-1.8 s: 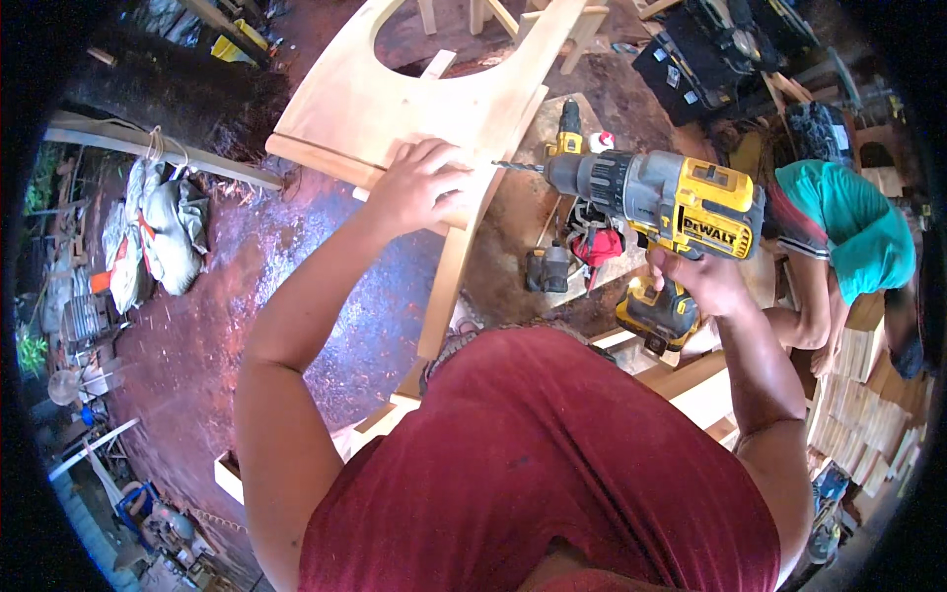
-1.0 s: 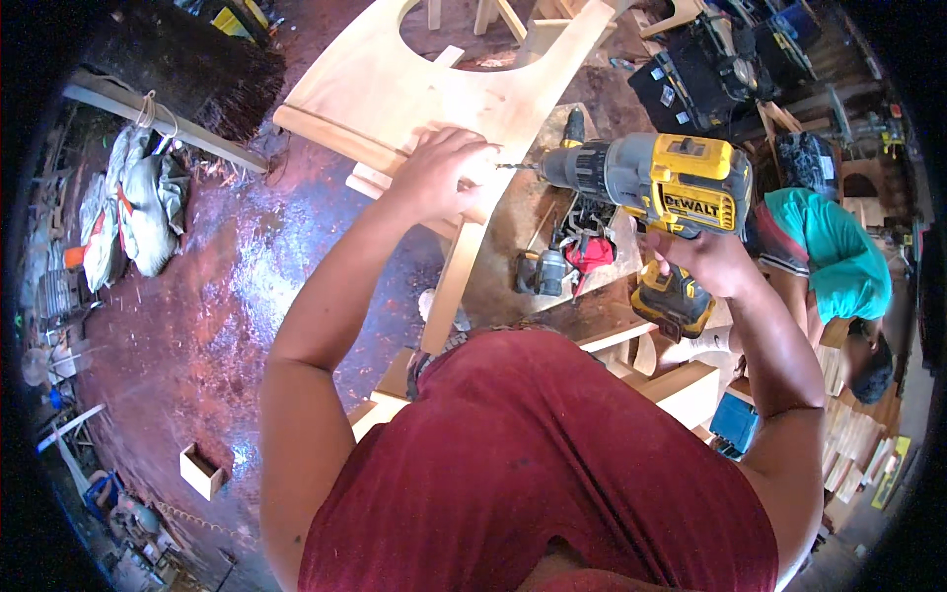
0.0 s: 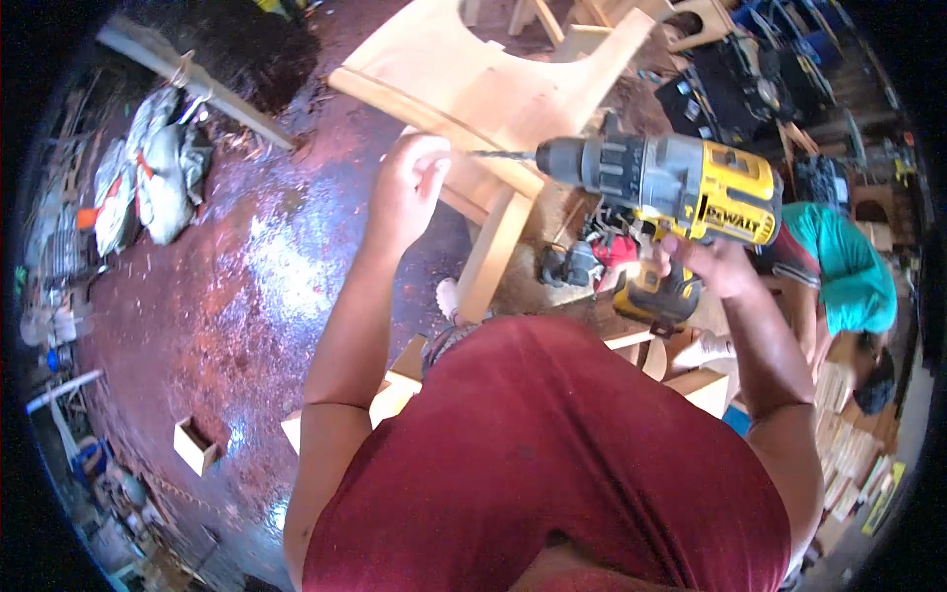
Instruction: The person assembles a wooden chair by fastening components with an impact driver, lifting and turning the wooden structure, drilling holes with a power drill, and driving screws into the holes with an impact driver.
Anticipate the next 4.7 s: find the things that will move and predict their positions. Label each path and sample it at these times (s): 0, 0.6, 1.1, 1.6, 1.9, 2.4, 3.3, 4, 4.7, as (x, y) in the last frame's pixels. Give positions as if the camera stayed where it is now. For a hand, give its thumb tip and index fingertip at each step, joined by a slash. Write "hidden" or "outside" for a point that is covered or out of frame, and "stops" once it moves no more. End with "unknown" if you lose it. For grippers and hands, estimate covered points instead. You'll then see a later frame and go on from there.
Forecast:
yellow and black DeWalt cordless drill: (673, 192) (689, 135) (682, 121) (652, 84) (652, 85) (646, 76) (747, 187) (738, 187) (731, 175)
left hand: (455, 161)/(459, 146) (528, 148)/(551, 138) (522, 151)/(550, 140) (652, 87)/(654, 38) (659, 81)/(652, 35) (623, 58)/(632, 23) (534, 196)/(527, 155) (571, 299)/(573, 282) (364, 243)/(368, 246)
right hand: (667, 239)/(662, 224) (689, 187)/(685, 167) (681, 169)/(685, 169) (667, 147)/(684, 160) (667, 149)/(670, 151) (669, 136)/(680, 145) (737, 224)/(738, 219) (727, 222)/(726, 221) (729, 198)/(706, 196)

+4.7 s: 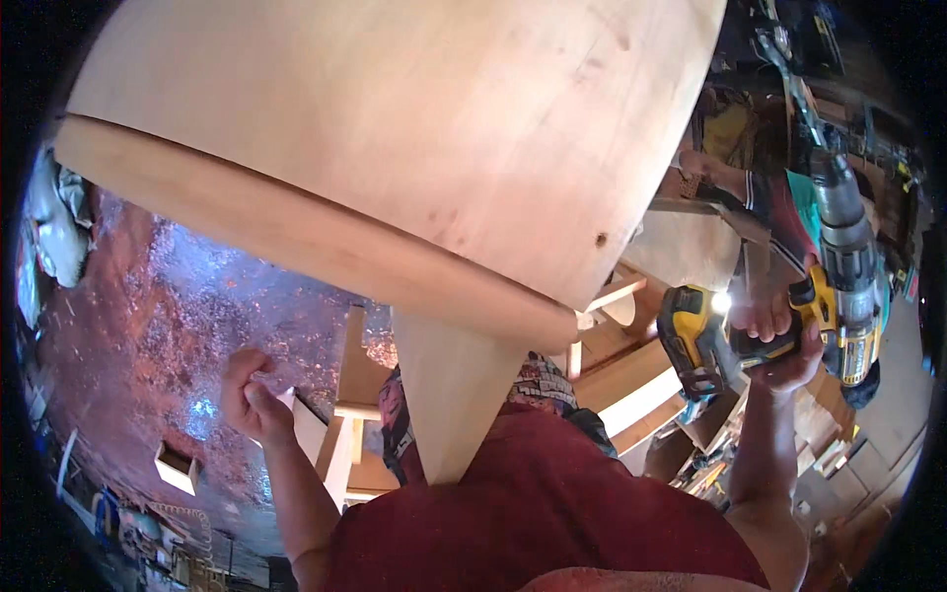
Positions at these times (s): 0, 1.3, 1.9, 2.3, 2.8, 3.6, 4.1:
left hand: (256, 379)/(263, 353) outside outside outside/(618, 10) (580, 9)/(616, 20) outside outside
right hand: (817, 324)/(786, 291) (900, 209)/(884, 191) unknown

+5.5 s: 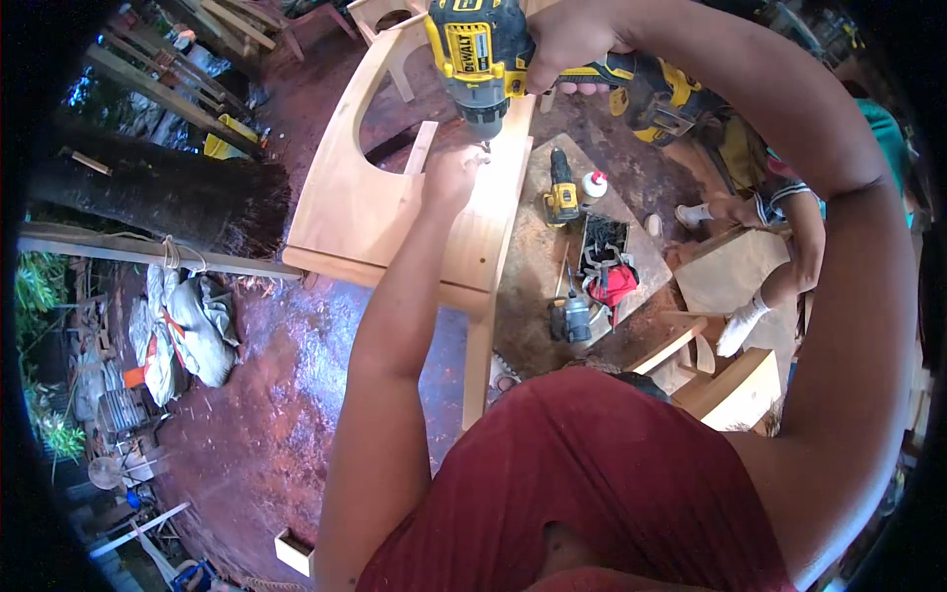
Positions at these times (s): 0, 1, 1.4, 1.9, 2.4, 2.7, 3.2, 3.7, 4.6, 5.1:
yellow and black DeWalt cordless drill: (482, 53) (480, 63) (500, 59) (507, 64) (504, 66) (501, 68) stops
left hand: (475, 157)/(484, 149) (416, 57)/(444, 34) (484, 18)/outside (487, 21)/outside (488, 19)/outside (487, 23)/(496, 5) (488, 29)/(496, 7) (478, 30)/(492, 9) stops
right hand: (532, 94)/(552, 93) (533, 105)/(556, 104) (535, 104)/(546, 103) (540, 103)/(558, 102) (548, 111)/(561, 109) (536, 110)/(551, 111) (537, 109)/(562, 113) (532, 113)/(556, 114) (536, 117)/(558, 120) (543, 116)/(545, 113)

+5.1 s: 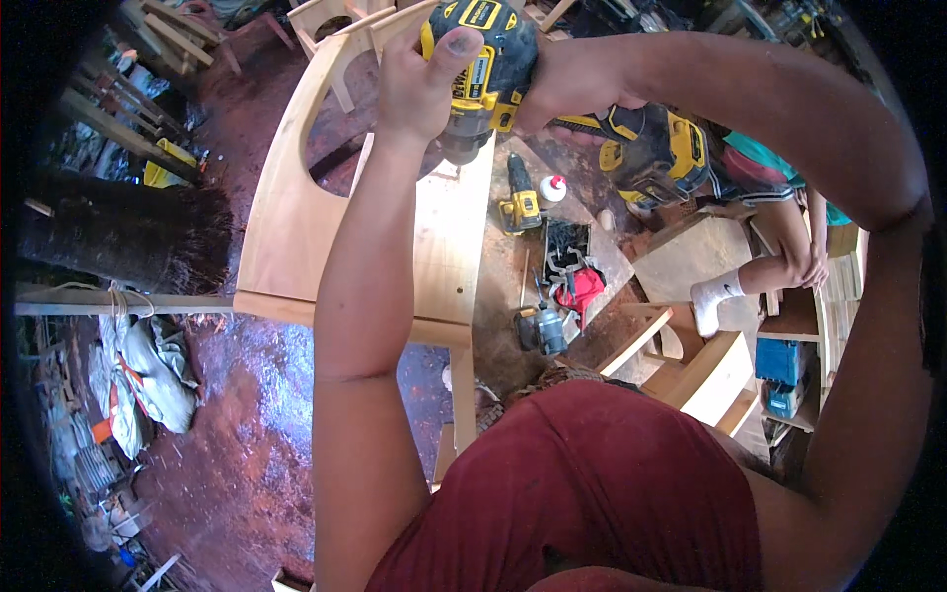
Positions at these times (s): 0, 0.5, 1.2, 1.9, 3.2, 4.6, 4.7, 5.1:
yellow and black DeWalt cordless drill: (485, 80) (478, 79) (478, 79) (482, 76) (694, 157) (552, 317) (551, 310) (575, 302)
left hand: (471, 34)/(477, 12) (462, 29)/(477, 20) (466, 59)/(460, 35) (476, 60)/(474, 39) (306, 146)/(271, 130) (301, 389)/(294, 378) (312, 392)/(300, 377) (342, 381)/(344, 375)
right hand: (529, 129)/(526, 124) (523, 132)/(536, 127) (513, 129)/(533, 127) (525, 126)/(537, 129) (692, 199)/(687, 193) (562, 351)/(542, 321) (557, 358)/(537, 321) (576, 347)/(564, 336)

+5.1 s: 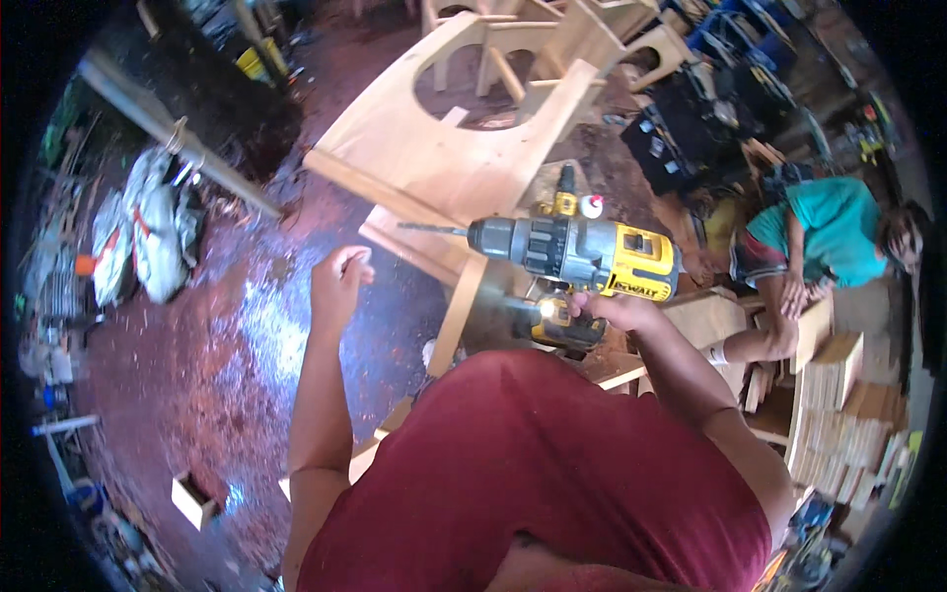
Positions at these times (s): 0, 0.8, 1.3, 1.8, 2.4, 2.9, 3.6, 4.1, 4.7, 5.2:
yellow and black DeWalt cordless drill: (589, 259) (620, 106) (604, 88) (592, 69) (580, 68) (583, 71) (579, 67) (618, 27) (700, 262) (677, 263)
left hand: (366, 258)/(369, 256) (509, 149)/(525, 135) (512, 150)/(527, 137) (555, 45)/(570, 24) (602, 42)/(581, 33) (605, 44)/(585, 32) (597, 37)/(576, 28) outside (473, 104)/(472, 71) (503, 158)/(512, 147)
right hand: (579, 294)/(570, 290) (623, 147)/(619, 144) (614, 132)/(614, 133) (605, 113)/(616, 118) (595, 114)/(609, 122) (597, 112)/(607, 120) (587, 109)/(600, 116) (647, 73)/(657, 84) (683, 280)/(681, 279) (660, 278)/(654, 279)

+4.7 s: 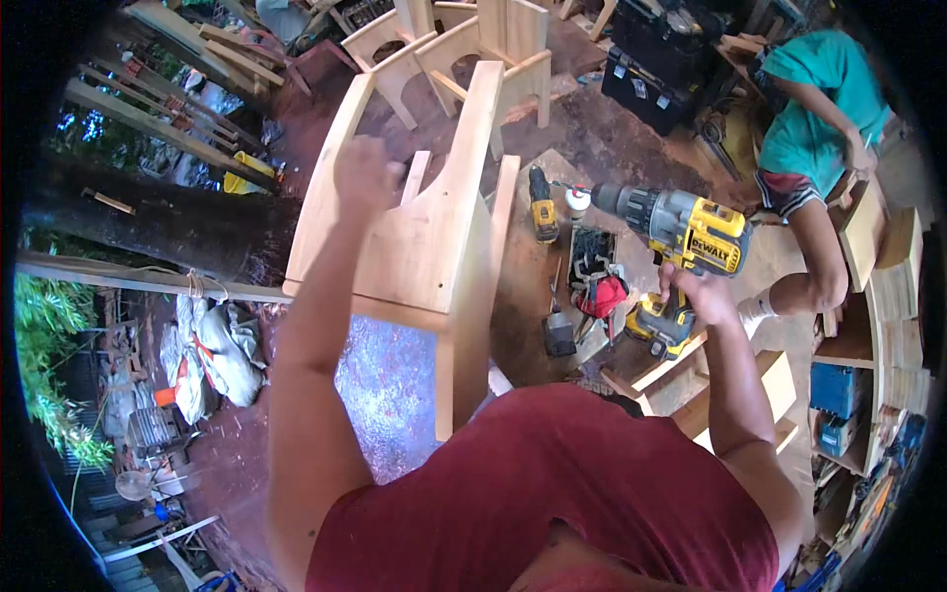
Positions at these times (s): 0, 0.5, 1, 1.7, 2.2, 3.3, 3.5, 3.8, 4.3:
yellow and black DeWalt cordless drill: (684, 237) (658, 248) (639, 254) (623, 262) (565, 301) (480, 109) (464, 107) (455, 99) (439, 106)
left hand: (394, 172)/(377, 142) (441, 213)/(444, 197) (440, 209)/(439, 185) (453, 208)/(458, 205) (321, 365)/(309, 347) (444, 194)/(457, 173) (446, 195)/(457, 175) (447, 194)/(458, 175) (441, 193)/(443, 167)
right hand: (669, 268)/(667, 266) (641, 275)/(638, 276) (622, 283)/(617, 290) (609, 296)/(607, 297) (568, 340)/(559, 316) (508, 153)/(519, 153) (495, 149)/(500, 144) (488, 134)/(503, 133) (479, 140)/(496, 134)

